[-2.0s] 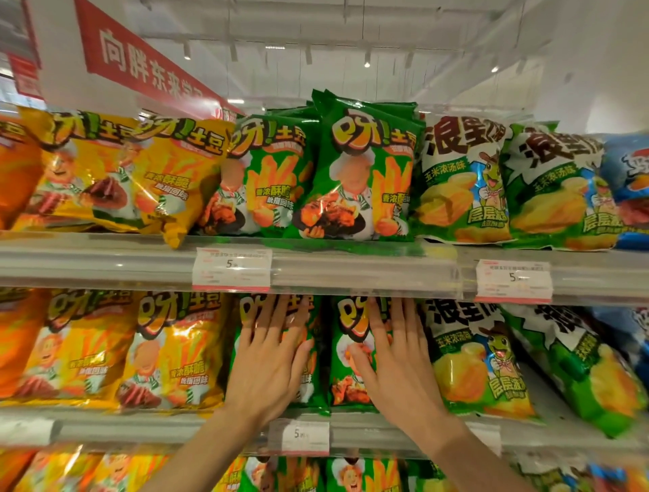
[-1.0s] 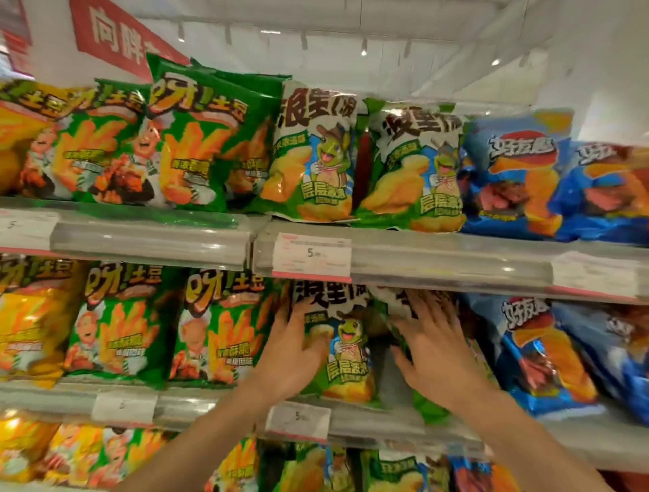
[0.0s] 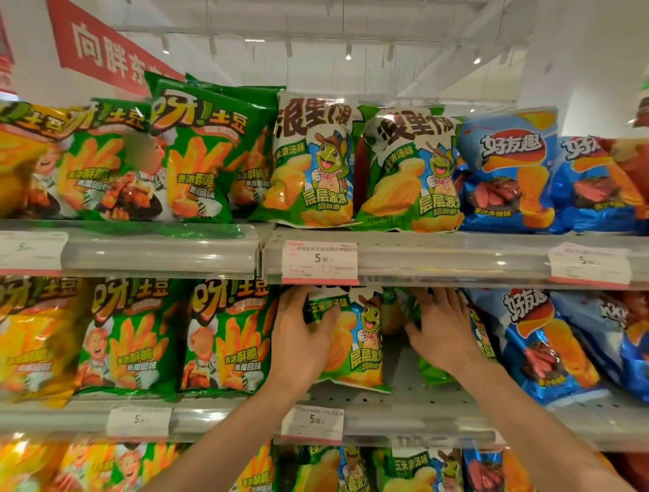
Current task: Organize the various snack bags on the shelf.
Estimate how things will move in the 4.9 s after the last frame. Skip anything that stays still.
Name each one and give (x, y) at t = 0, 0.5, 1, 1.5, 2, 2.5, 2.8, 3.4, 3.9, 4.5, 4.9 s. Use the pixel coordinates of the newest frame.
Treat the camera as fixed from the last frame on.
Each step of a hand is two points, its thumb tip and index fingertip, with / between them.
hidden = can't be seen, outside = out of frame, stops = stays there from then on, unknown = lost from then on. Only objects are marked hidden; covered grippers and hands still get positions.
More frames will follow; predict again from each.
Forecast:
green and white corn chip bag: (345, 335) (340, 356) (364, 375) (371, 369) (338, 341) (328, 337) (325, 338) (330, 343) stops
green and white corn chip bag: (446, 333) (451, 339) (451, 339) (451, 339) (451, 339) (451, 339) (451, 339) (446, 342) (457, 346) (460, 362) (471, 366)
left hand: (337, 307)/(322, 279) (322, 333)/(303, 296) (350, 377)/(333, 302) (358, 371)/(333, 288) (261, 335)/(257, 294) (264, 336)/(259, 294) (265, 337)/(263, 298) (452, 339)/(407, 292) (445, 328)/(411, 280) (450, 347)/(424, 290) (474, 358)/(419, 281)
right hand: (406, 323)/(414, 284) (390, 320)/(392, 285) (378, 383)/(388, 291) (384, 373)/(400, 284) (339, 335)/(356, 275) (298, 352)/(311, 307) (301, 346)/(310, 299) (474, 331)/(474, 303) (467, 321)/(470, 293) (475, 368)/(471, 291) (490, 373)/(487, 292)

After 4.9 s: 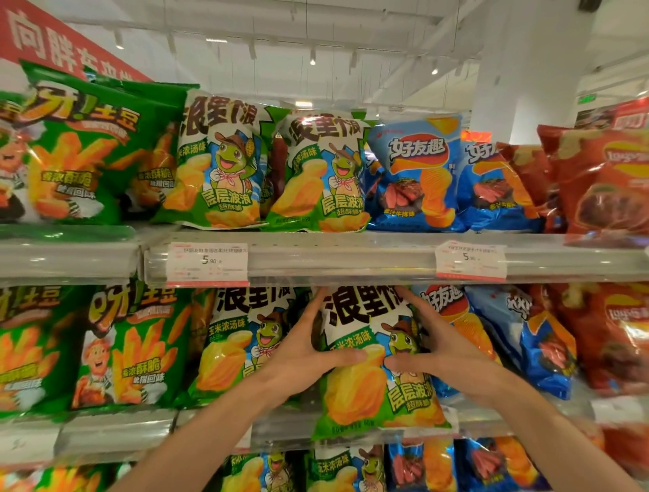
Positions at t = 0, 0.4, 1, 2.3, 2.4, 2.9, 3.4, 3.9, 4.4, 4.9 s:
green and white corn chip bag: (373, 362) (351, 341) (344, 341) stops
blue steak chip bag: (458, 335) (458, 335) (458, 335) (448, 342) (449, 341) (456, 339) (458, 348) (474, 350) (480, 346) (456, 339)
left hand: (368, 354)/(329, 281) (271, 331)/(275, 300) (277, 341)/(274, 302) (460, 350)/(435, 302) (464, 342)/(439, 295) (456, 318)/(443, 286) (461, 329)/(436, 287) (473, 341)/(449, 289) (443, 323)/(437, 288) (387, 333)/(371, 303)
right hand: (387, 368)/(393, 290) (350, 342)/(367, 284) (311, 341)/(328, 295) (475, 337)/(480, 300) (476, 335)/(481, 294) (482, 325)/(477, 283) (485, 342)/(480, 290) (495, 344)/(478, 287) (494, 344)/(484, 288) (464, 327)/(470, 284)

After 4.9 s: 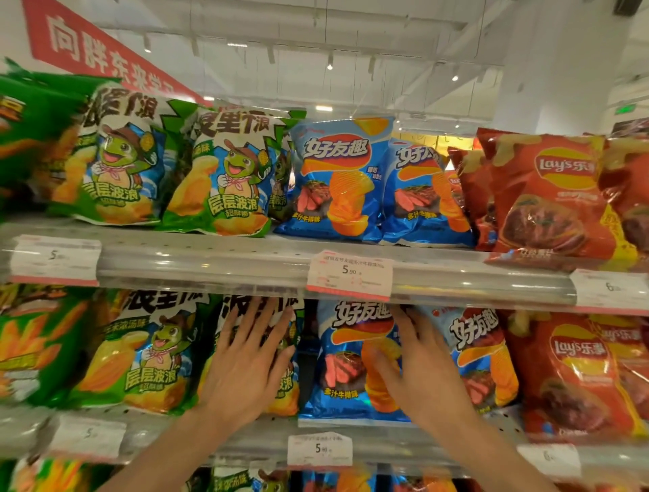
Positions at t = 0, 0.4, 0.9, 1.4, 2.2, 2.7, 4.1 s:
blue steak chip bag: (477, 357) (477, 357) (470, 363) (457, 363) (433, 387) (440, 389) (448, 367)
left hand: (288, 347)/(284, 313) (287, 348)/(284, 308) (347, 357)/(341, 318) (479, 366)/(455, 307) (443, 383)/(422, 311) (460, 419)/(418, 305) (390, 361)/(376, 317)
right hand: (370, 348)/(387, 301) (317, 357)/(333, 320) (414, 327)/(423, 294) (492, 374)/(493, 328) (466, 411)/(460, 324) (477, 423)/(474, 326) (428, 359)/(443, 322)

